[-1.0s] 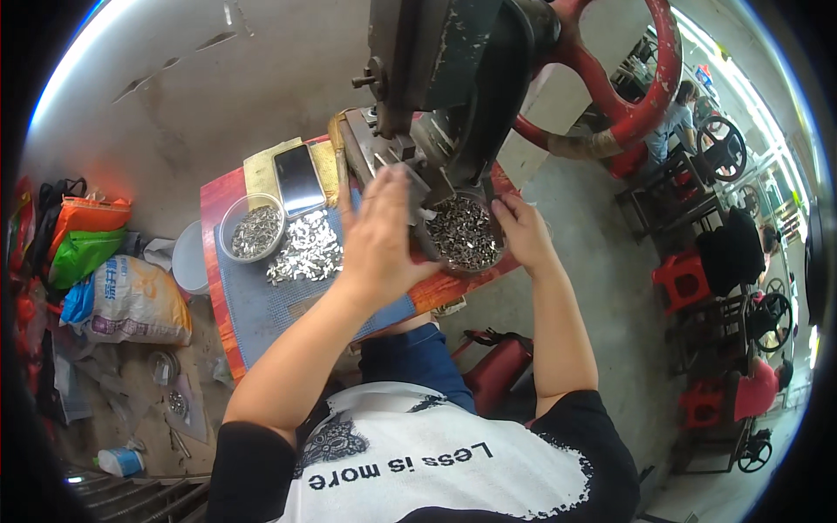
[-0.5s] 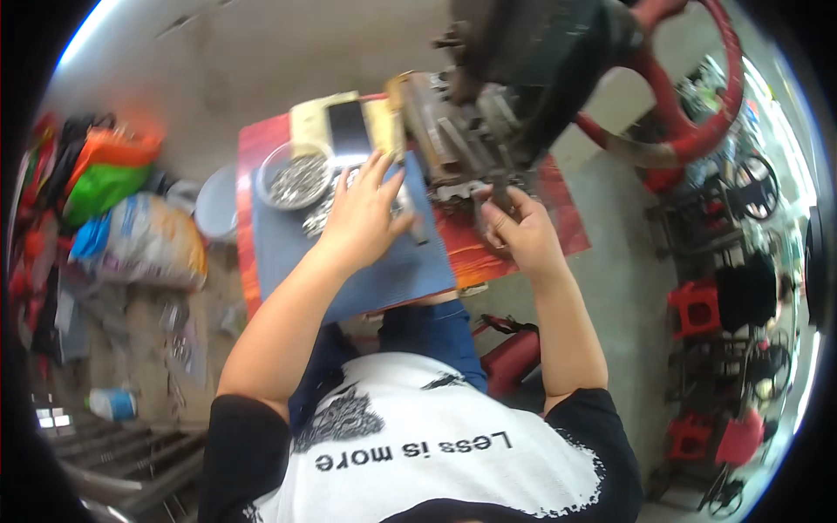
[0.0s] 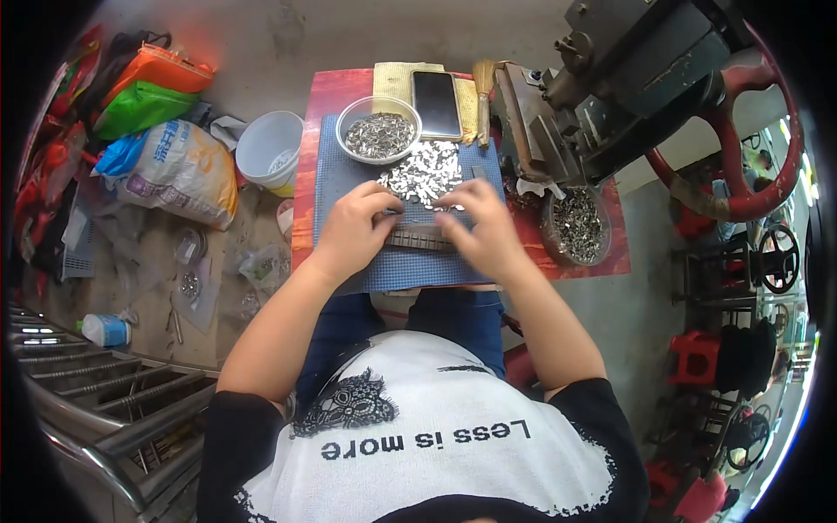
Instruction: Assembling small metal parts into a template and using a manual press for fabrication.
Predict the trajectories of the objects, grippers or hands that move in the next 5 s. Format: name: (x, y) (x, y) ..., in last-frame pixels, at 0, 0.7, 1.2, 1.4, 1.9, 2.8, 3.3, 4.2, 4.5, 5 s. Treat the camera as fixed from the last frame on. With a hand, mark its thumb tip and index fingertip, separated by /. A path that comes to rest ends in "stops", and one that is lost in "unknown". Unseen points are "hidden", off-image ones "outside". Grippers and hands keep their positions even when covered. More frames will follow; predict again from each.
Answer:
left hand: (398, 221)/(398, 213) (391, 169)/(386, 163) (412, 219)/(410, 211) (406, 181)/(403, 175) (406, 247)/(399, 217) (391, 209)/(392, 199) (387, 232)/(385, 223) (390, 236)/(387, 228) (379, 219)/(378, 213) (375, 219)/(373, 211)
right hand: (439, 220)/(443, 205) (442, 208)/(448, 199) (454, 244)/(458, 236) (456, 247)/(458, 239) (434, 206)/(435, 188) (440, 197)/(443, 189) (413, 215)/(415, 208) (443, 241)/(444, 232) (444, 217)/(443, 208) (437, 214)/(440, 206)

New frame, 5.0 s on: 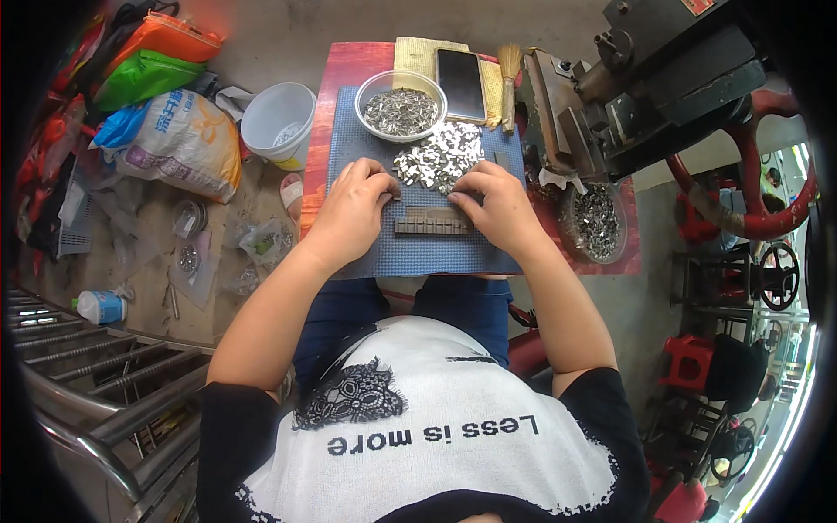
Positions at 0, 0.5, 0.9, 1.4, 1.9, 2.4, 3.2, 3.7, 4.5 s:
left hand: (391, 199)/(388, 190) (401, 223)/(396, 211) (400, 218)/(402, 209) (428, 188)/(427, 176) (412, 214)/(408, 207) (410, 223)/(407, 212) (400, 205)/(402, 196) (391, 200)/(399, 193) (405, 226)/(403, 217)
right hand: (456, 198)/(459, 190) (448, 226)/(453, 217) (446, 227)/(451, 218) (461, 192)/(464, 182) (452, 193)/(455, 184) (464, 206)/(467, 195) (450, 227)/(446, 219) (457, 203)/(459, 196) (450, 206)/(446, 196)

